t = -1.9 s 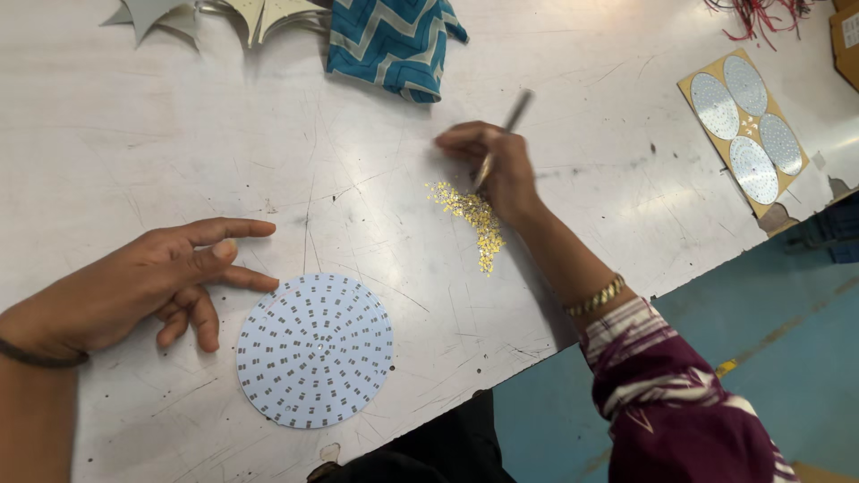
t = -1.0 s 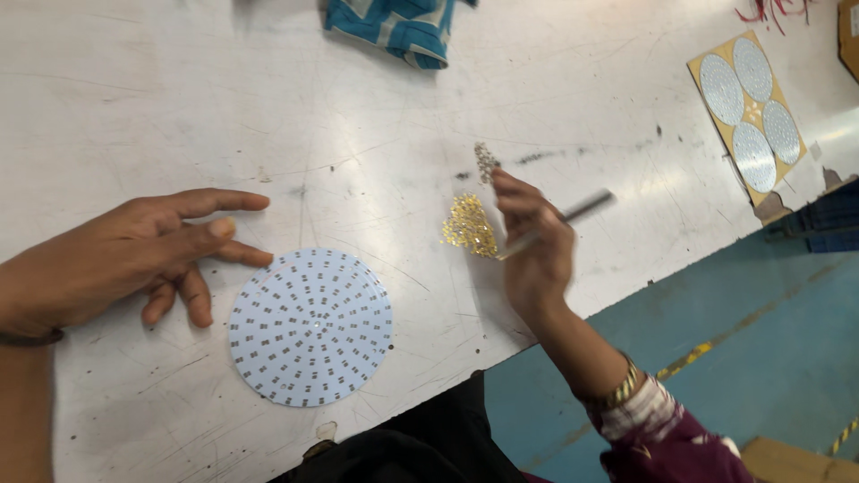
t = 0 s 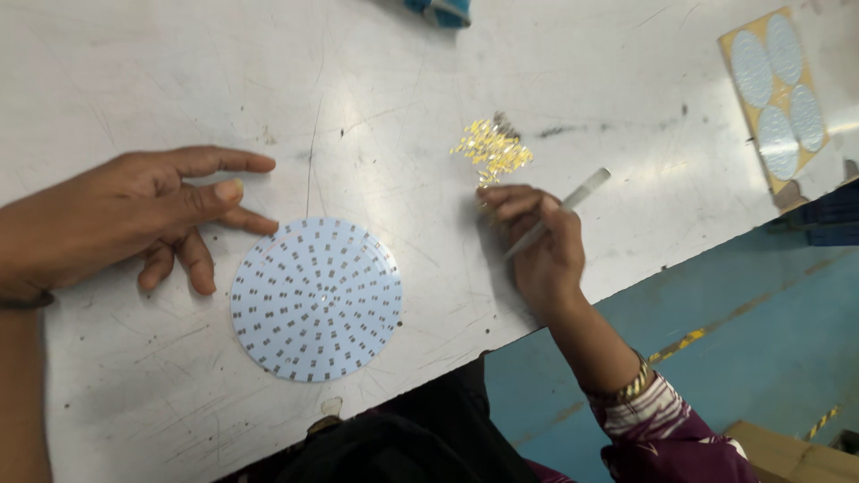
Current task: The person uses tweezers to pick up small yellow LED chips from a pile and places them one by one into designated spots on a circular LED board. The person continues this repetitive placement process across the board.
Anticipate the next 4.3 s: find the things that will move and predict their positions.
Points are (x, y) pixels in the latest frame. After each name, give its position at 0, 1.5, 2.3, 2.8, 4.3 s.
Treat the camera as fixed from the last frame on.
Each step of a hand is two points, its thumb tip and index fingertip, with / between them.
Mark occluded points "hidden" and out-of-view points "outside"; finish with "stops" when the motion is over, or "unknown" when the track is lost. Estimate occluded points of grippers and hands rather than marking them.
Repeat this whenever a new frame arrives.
metal tweezers: (558, 213) (518, 345) (496, 343) (490, 339) (404, 384)
yellow LED chip: hidden hidden hidden (428, 294) (322, 343)
left hand: (263, 179)/(251, 169) (204, 200)/(239, 174) (280, 240)/(283, 189) (280, 241)/(286, 190) (294, 266)/(308, 213)
right hand: (554, 205)/(514, 217) (504, 338)/(485, 318) (471, 325)/(480, 320) (464, 323)/(471, 312) (372, 367)/(384, 358)

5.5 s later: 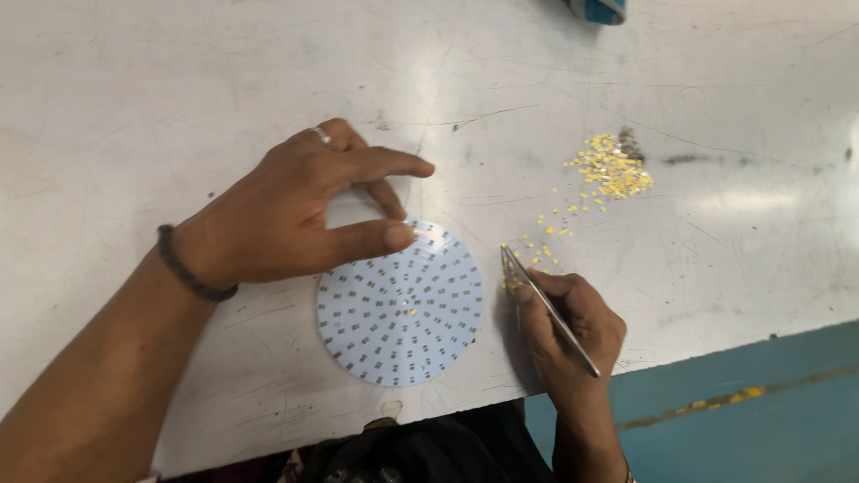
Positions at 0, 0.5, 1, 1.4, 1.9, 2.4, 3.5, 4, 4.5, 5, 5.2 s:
metal tweezers: (552, 311) (459, 366) (449, 364) (586, 306) (572, 299) (572, 299) (497, 347) (565, 332) (558, 328) (495, 355) (465, 340)
yellow LED chip: (505, 248) (406, 297) (398, 295) (399, 286) stops
yellow LED chip: hidden hidden hidden hidden hidden hidden hidden hidden (501, 273) (407, 316) (368, 311)
right hand: (531, 289)/(535, 281) (429, 340)/(444, 336) (419, 339)/(435, 334) (562, 276)/(568, 280) (550, 272)/(561, 272) (550, 272)/(559, 271) (463, 338)/(475, 325) (538, 310)/(545, 301) (533, 308)/(543, 295) (462, 340)/(475, 332) (433, 333)/(439, 317)

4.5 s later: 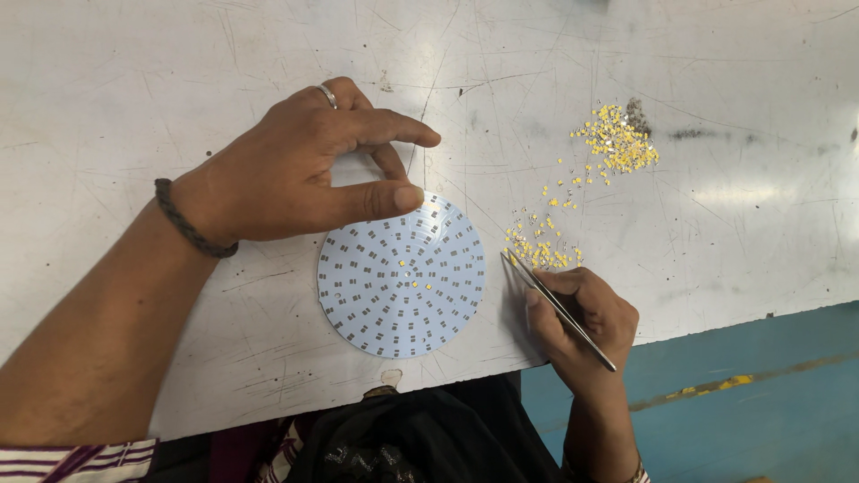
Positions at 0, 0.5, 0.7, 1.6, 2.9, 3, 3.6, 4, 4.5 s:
metal tweezers: (560, 311) (497, 336) (467, 321) (470, 300) (546, 306) (547, 305) (433, 325) (444, 312) (442, 315)
yellow LED chip: (506, 254) (423, 289) (389, 282) (387, 274) stops
yellow LED chip: hidden hidden hidden hidden hidden (499, 241) (369, 264) stops
right hand: (535, 290)/(545, 278) (463, 321)/(477, 313) (434, 313)/(441, 297) (443, 302)/(444, 279) (521, 282)/(529, 272) (523, 281)/(531, 273) (405, 306)/(415, 295) (413, 299)/(419, 284) (415, 303)/(424, 289)

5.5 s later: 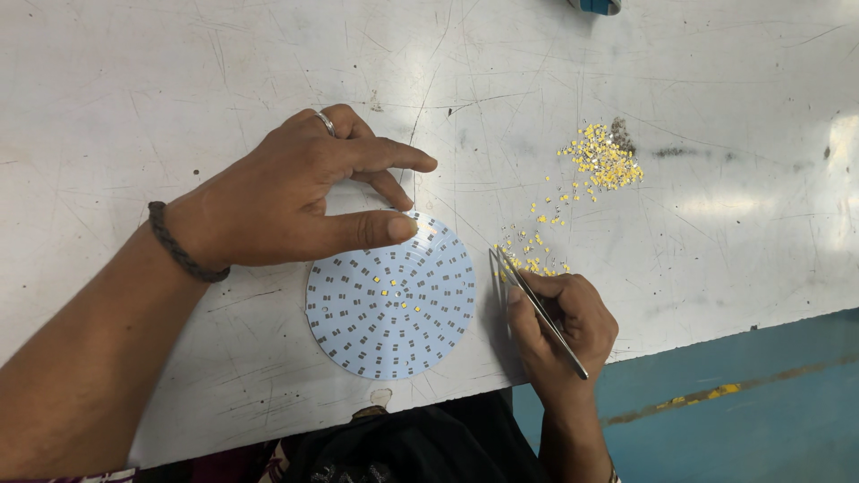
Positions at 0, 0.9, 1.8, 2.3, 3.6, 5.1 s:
metal tweezers: (541, 313) (501, 318) (561, 316) (556, 307) (532, 322) (579, 304)
yellow LED chip: (495, 250) (412, 298) (401, 291) stops
yellow LED chip: hidden hidden hidden (507, 245) (379, 264) (379, 264)
right hand: (518, 286)/(525, 283) (469, 324)/(468, 303) (539, 292)/(542, 284) (533, 286)/(538, 274) (506, 286)/(513, 281) (565, 277)/(567, 273)

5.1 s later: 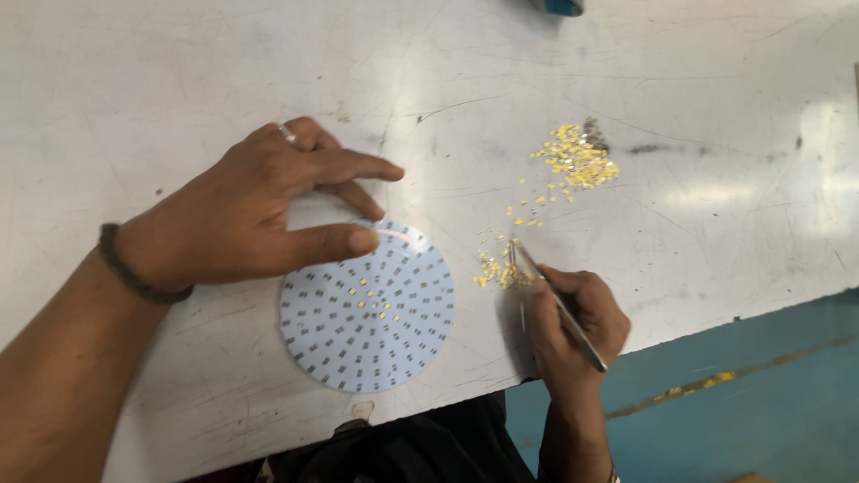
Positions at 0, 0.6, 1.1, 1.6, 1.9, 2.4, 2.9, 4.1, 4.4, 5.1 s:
metal tweezers: (561, 307) (477, 366) (528, 353) (525, 337) (522, 349) (483, 365) (472, 363) (531, 339) (531, 347) (520, 342)
yellow LED chip: hidden hidden hidden (470, 274) (452, 299) (409, 326) stops
left hand: (375, 256)/(395, 182) (379, 252)/(385, 176) (373, 245)/(387, 174) (373, 248)/(388, 176) (371, 250)/(382, 176) (375, 247)/(380, 170) (370, 245)/(379, 170) (367, 250)/(387, 173) stops
right hand: (546, 281)/(548, 276) (444, 350)/(460, 340) (491, 324)/(498, 319) (499, 310)/(509, 306) (484, 331)/(493, 323) (446, 354)/(463, 342) (440, 353)/(456, 337) (511, 310)/(518, 304) (502, 326)/(516, 324) (491, 321)/(505, 316)

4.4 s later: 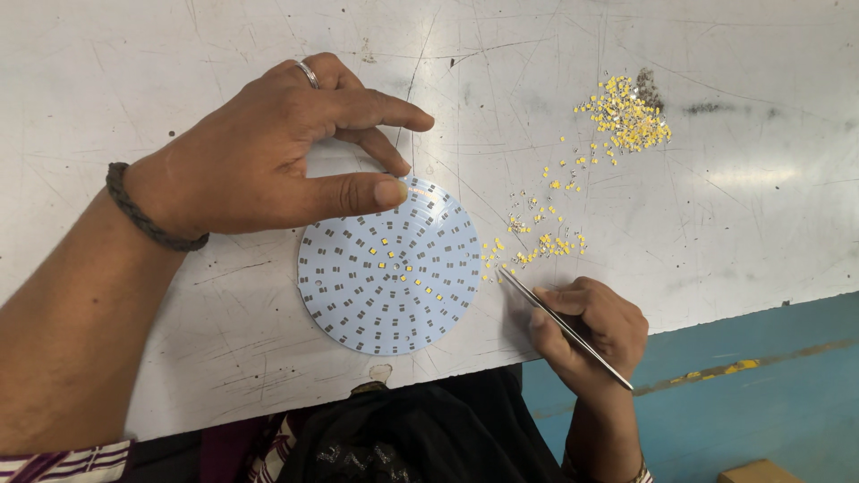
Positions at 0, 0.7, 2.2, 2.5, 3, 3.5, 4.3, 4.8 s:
metal tweezers: (565, 327) (554, 322) (426, 319) (427, 318) (561, 320) (548, 311) (520, 310) (575, 294)
yellow LED chip: hidden (489, 263) (347, 256) (347, 256) (355, 250) stops
yellow LED chip: hidden hidden hidden hidden hidden (483, 245) (414, 293) (423, 284)
right hand: (535, 303)/(550, 302) (523, 297)/(539, 293) (394, 298)/(403, 287) (394, 302)/(405, 287) (539, 292)/(547, 289) (524, 283)/(535, 278) (486, 313)/(490, 293) (541, 280)/(544, 265)

